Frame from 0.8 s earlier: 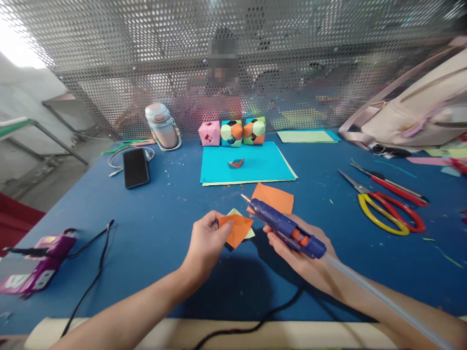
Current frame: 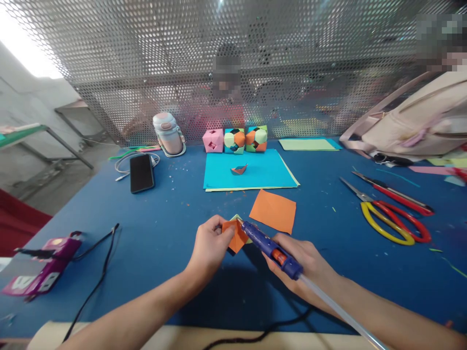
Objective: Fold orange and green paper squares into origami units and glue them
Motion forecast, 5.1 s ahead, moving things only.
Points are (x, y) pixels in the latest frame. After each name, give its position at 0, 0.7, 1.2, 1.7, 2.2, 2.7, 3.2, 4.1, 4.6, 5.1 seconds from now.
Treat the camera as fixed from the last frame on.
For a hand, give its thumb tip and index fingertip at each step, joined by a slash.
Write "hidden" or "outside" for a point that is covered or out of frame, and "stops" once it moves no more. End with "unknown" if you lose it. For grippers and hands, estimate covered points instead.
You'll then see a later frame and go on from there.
blue hot glue gun: (271, 250) (270, 251) (272, 252) (270, 249) (278, 238) (254, 223) (257, 225) stops
orange and green folded origami unit: (236, 235) (237, 237) (237, 236) (236, 234) (231, 230) (226, 235) (250, 273) (258, 292) (258, 296) (258, 300)
left hand: (237, 226)/(229, 234) (238, 228)/(230, 235) (238, 229)/(230, 235) (235, 228)/(228, 234) (230, 224)/(223, 232) (229, 226)/(218, 233) (249, 259)/(237, 267) (256, 271)/(254, 285) (255, 271)/(255, 286) (261, 272)/(254, 281)
right hand: (272, 255)/(273, 260) (273, 257)/(274, 260) (272, 256)/(273, 259) (274, 257)/(273, 258) (270, 243)/(274, 246) (250, 230)/(249, 226) (293, 290)/(284, 277) (262, 272)/(260, 274) (273, 282)/(258, 287) (271, 279)/(257, 279)

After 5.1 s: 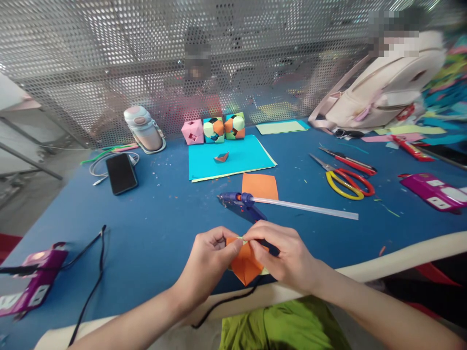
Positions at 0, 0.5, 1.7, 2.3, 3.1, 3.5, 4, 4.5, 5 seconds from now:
blue hot glue gun: (241, 202) (241, 202) (241, 202) (240, 203) (256, 199) (255, 205) (262, 221) (248, 238) (252, 238)
orange and green folded origami unit: (246, 261) (246, 263) (245, 243) (239, 239) (234, 233) (234, 233) (228, 228) (223, 229) (223, 228)
left hand: (246, 239)/(242, 248) (240, 244)/(241, 252) (238, 233)/(234, 242) (232, 236)/(223, 238) (232, 232)/(236, 220) (233, 229)/(235, 220) (223, 218)/(219, 227) stops
right hand: (254, 242)/(243, 245) (249, 242)/(247, 256) (251, 236)/(246, 225) (252, 219)/(248, 204) (246, 212)/(246, 211) (244, 216)/(244, 212) (251, 227)/(252, 223) (253, 242)/(252, 244) (255, 240)/(256, 245)

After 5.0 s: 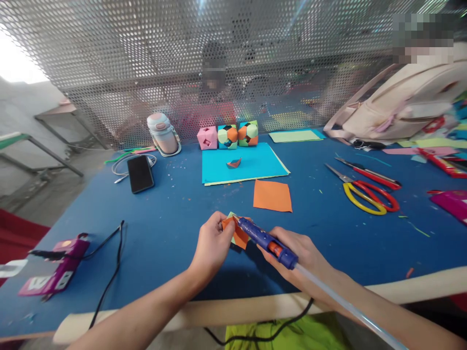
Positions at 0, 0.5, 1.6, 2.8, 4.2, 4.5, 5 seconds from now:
blue hot glue gun: (267, 243) (268, 243) (269, 243) (270, 242) (249, 208) stops
orange and green folded origami unit: (236, 231) (238, 233) (238, 234) (240, 237) (244, 240) (249, 244) (258, 259)
left hand: (235, 220)/(231, 230) (236, 222)/(231, 231) (237, 222)/(232, 231) (240, 225)/(233, 233) (243, 227)/(235, 234) (248, 231)/(241, 238) (255, 242)/(252, 246)
right hand: (269, 246)/(270, 252) (268, 247)/(270, 251) (267, 246)/(273, 252) (273, 247)/(279, 253) (247, 216)/(250, 214) (282, 236)/(279, 239) (259, 239)/(258, 244)

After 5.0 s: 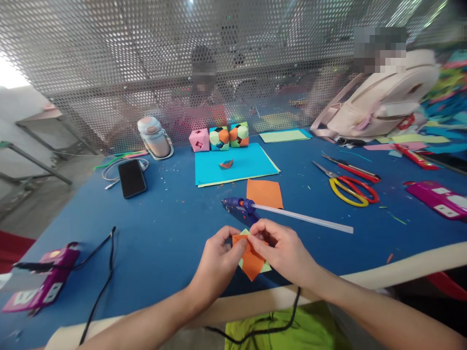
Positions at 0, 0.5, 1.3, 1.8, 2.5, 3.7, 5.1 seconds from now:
blue hot glue gun: (242, 208) (242, 208) (242, 208) (242, 208) (242, 208) (257, 230) (251, 235)
orange and green folded origami unit: (251, 256) (251, 254) (252, 262) (248, 249) (247, 251) (223, 226) (225, 229)
left hand: (248, 239)/(245, 243) (244, 236)/(242, 243) (245, 240)/(244, 247) (237, 240)/(234, 243) (246, 241)/(240, 242) (223, 221)/(226, 221) (223, 221)/(226, 225)
right hand: (251, 237)/(251, 241) (252, 237)/(246, 240) (252, 240)/(254, 251) (256, 237)/(251, 242) (258, 237)/(252, 240) (255, 235)/(259, 238) (255, 240)/(263, 246)

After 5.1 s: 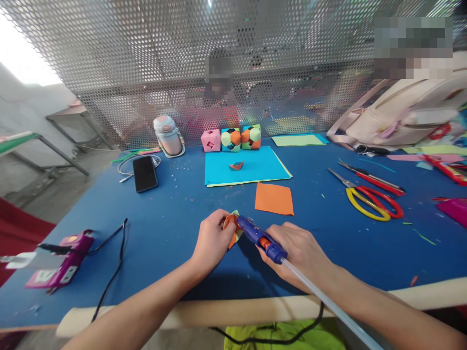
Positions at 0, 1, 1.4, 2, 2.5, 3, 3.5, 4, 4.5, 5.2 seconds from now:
blue hot glue gun: (260, 239) (265, 239) (267, 240) (269, 237) (265, 207) (247, 211) stops
orange and green folded origami unit: (233, 229) (234, 229) (235, 231) (234, 227) (233, 229) (237, 238) (254, 263) (255, 264) (257, 265) (260, 270)
left hand: (231, 222)/(235, 226) (232, 223)/(235, 226) (233, 224)/(235, 228) (229, 223)/(232, 226) (235, 221)/(234, 223) (237, 229)/(232, 234) (256, 246)/(250, 254) (251, 243)/(250, 251) (252, 246)/(252, 252) (255, 251)/(256, 260)
right hand: (264, 244)/(272, 251) (266, 243)/(275, 251) (268, 244)/(276, 252) (267, 241)/(277, 250) (257, 214)/(247, 208) (259, 223)/(262, 224) (260, 241)/(261, 246) (262, 245)/(258, 250) (270, 247)/(257, 254) (263, 248)/(266, 264)

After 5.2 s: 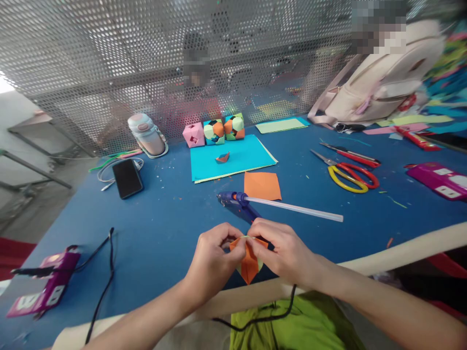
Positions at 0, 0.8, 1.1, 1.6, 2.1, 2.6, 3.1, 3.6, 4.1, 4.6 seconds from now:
blue hot glue gun: (236, 202) (236, 202) (236, 202) (236, 202) (236, 202) (236, 202) (236, 202) (239, 201) (209, 200) (183, 199)
orange and green folded origami unit: (249, 259) (249, 249) (248, 245) (247, 243) (247, 244) (273, 168) (232, 161) stops
left hand: (243, 241)/(245, 249) (240, 238)/(239, 242) (238, 232)/(239, 241) (239, 233)/(240, 242) (245, 234)/(239, 246) (259, 249)/(260, 249) (253, 244)/(261, 243) (259, 216)/(255, 230) unknown
right hand: (250, 237)/(255, 252) (253, 234)/(254, 243) (248, 238)/(247, 235) (251, 237)/(250, 241) (258, 236)/(257, 247) (278, 167)/(282, 176) (263, 172)/(260, 175) (271, 186)/(266, 189) (271, 188)/(266, 191) (273, 179)/(269, 173)

